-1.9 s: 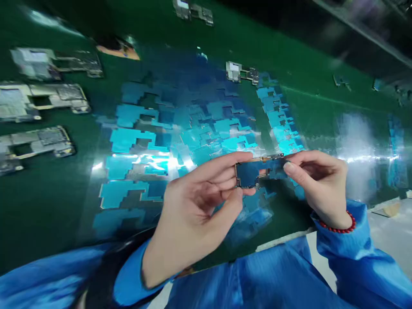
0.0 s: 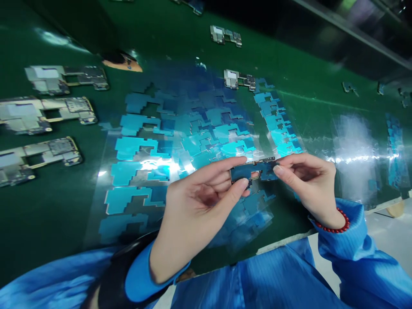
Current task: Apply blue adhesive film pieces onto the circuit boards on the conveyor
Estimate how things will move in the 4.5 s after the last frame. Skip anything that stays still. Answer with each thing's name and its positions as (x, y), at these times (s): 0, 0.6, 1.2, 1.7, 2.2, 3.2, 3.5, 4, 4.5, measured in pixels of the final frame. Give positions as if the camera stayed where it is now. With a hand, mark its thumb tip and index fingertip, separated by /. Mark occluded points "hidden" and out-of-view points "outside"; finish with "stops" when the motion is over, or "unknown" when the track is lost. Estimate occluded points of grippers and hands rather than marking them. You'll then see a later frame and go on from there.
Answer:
notched circuit board: (255, 171) (247, 168) (249, 166) (302, 61) (309, 66) (320, 75) stops
notched circuit board: (226, 36) (226, 36) (226, 36) (226, 36) (261, 44) (228, 150) (199, 153) (196, 179) (194, 213)
blue adhesive film piece: (252, 172) (251, 172) (254, 173) (305, 52) hidden hidden hidden hidden hidden
left hand: (246, 181)/(247, 159) (257, 173)/(242, 169) (261, 179)/(243, 173) (236, 167)/(239, 158) (230, 166)/(234, 161) (216, 147)/(221, 143) (173, 137)/(188, 139) (198, 139)/(216, 164) (239, 161)/(223, 180)
right hand: (272, 170)/(277, 167) (269, 174)/(271, 171) (257, 184)/(256, 174) (310, 55)/(308, 66) (256, 54)/(259, 44) (262, 153)/(258, 135) (251, 188)/(248, 148) (258, 164)/(251, 145) (248, 192)/(243, 160)

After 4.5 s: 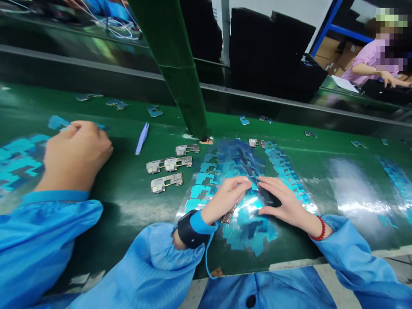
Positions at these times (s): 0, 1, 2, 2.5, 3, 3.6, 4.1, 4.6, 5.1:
notched circuit board: (229, 213) (231, 218) (231, 230) (228, 233) (224, 236) (258, 189) (260, 188) (262, 185) (265, 186)
blue adhesive film piece: hidden hidden hidden hidden (273, 199) (284, 176) (276, 190) (280, 194) (264, 188)
left hand: (255, 182)/(246, 193) (258, 187)/(246, 206) (256, 206)/(257, 219) (265, 201)/(258, 209) (262, 207)/(258, 222) (254, 181)/(258, 184) (260, 185)/(261, 180) (258, 184)/(259, 180) (257, 194)/(260, 186)
right hand: (260, 207)/(257, 185) (301, 164)/(287, 172) (271, 205)/(265, 193) unknown

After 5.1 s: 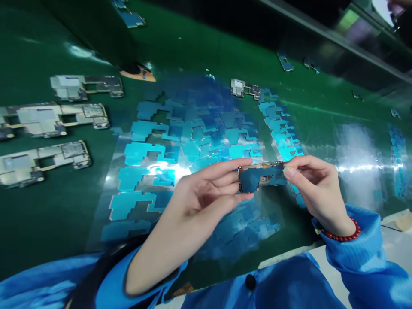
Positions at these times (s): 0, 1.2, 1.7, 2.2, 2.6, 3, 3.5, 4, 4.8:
notched circuit board: (263, 174) (261, 175) (260, 174) (261, 173) (261, 173) (260, 174) (265, 176) hidden (278, 64)
blue adhesive film piece: (261, 176) (260, 176) (259, 175) (259, 175) (259, 175) (257, 177) (255, 178) (254, 176) (277, 72)
left hand: (249, 190)/(255, 175) (252, 196)/(259, 167) (252, 194)/(256, 164) (253, 191)/(254, 164) (255, 189)/(254, 167) (257, 182)/(250, 173) (255, 179)/(245, 176) (258, 177)/(241, 173) (231, 169)/(239, 171)
right hand: (283, 172)/(285, 171) (281, 172)/(285, 170) (281, 171)/(284, 169) (279, 170)/(283, 170) (278, 170)/(282, 170) (275, 174)/(278, 171) (273, 178)/(273, 176) (284, 163)/(283, 150) (282, 55)/(283, 55)

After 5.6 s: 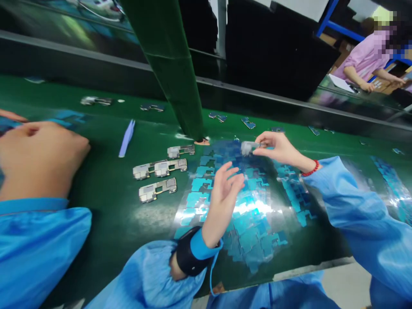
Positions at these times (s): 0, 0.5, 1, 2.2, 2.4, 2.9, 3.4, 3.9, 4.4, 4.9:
notched circuit board: (251, 148) (232, 188) (232, 219) (246, 246) (242, 243) (248, 218) (264, 192) (272, 198) stops
blue adhesive film piece: hidden hidden (253, 180) (267, 213) (272, 203) (277, 195) (282, 193) (272, 198) stops
left hand: (242, 177)/(234, 166) (227, 178)/(228, 183) (252, 184)/(255, 189) (269, 209)/(253, 224) (267, 204)/(247, 220) (255, 191)/(259, 205) (262, 192)/(264, 193) (264, 196)/(267, 190) (265, 209)/(268, 191) (267, 208)/(267, 191)
right hand: (253, 153)/(255, 147) (259, 187)/(255, 175) (268, 189)/(259, 185) (274, 213)/(269, 201) (286, 211)/(280, 182) (288, 192)/(289, 194) (296, 191)/(299, 188) (286, 195)/(288, 194) (283, 196)/(286, 194) (282, 196)/(285, 194)

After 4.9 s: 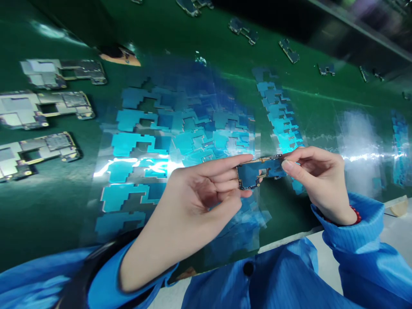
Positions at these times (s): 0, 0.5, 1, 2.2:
left hand: (253, 188)/(255, 157) (251, 190)/(255, 157) (250, 190)/(255, 158) (251, 176)/(245, 169)
right hand: (279, 166)/(285, 164) (279, 165)/(285, 165) (277, 166)/(284, 165) (273, 172)/(278, 169)

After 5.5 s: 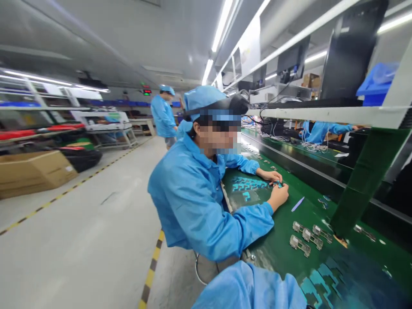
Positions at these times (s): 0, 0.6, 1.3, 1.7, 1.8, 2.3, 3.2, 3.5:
notched circuit board: (364, 233) (364, 233) (364, 233) (364, 233) (386, 242) (400, 257) outside outside
left hand: (292, 172)/(298, 177) outside outside outside outside (381, 291)/(370, 277) outside outside

